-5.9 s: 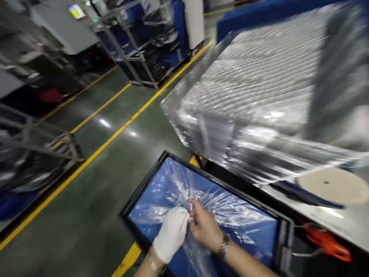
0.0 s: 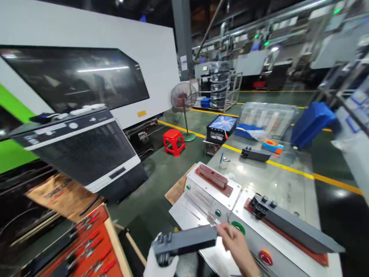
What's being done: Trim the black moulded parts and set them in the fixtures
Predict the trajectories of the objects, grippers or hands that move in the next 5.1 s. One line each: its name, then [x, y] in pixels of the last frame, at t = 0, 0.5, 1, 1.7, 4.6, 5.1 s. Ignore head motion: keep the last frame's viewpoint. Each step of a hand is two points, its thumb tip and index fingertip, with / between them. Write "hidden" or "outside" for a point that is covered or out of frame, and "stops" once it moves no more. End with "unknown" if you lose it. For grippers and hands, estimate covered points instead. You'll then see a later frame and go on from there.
long black moulded part: [186, 242] [218, 175] [221, 180] [220, 181] hidden outside
thin metal trimming knife: [228, 223] [246, 184] [248, 188] [219, 227] hidden hidden
right hand: [215, 223]/[217, 236] [235, 175]/[235, 181] [237, 187]/[238, 196] [223, 236]/[228, 242] unknown

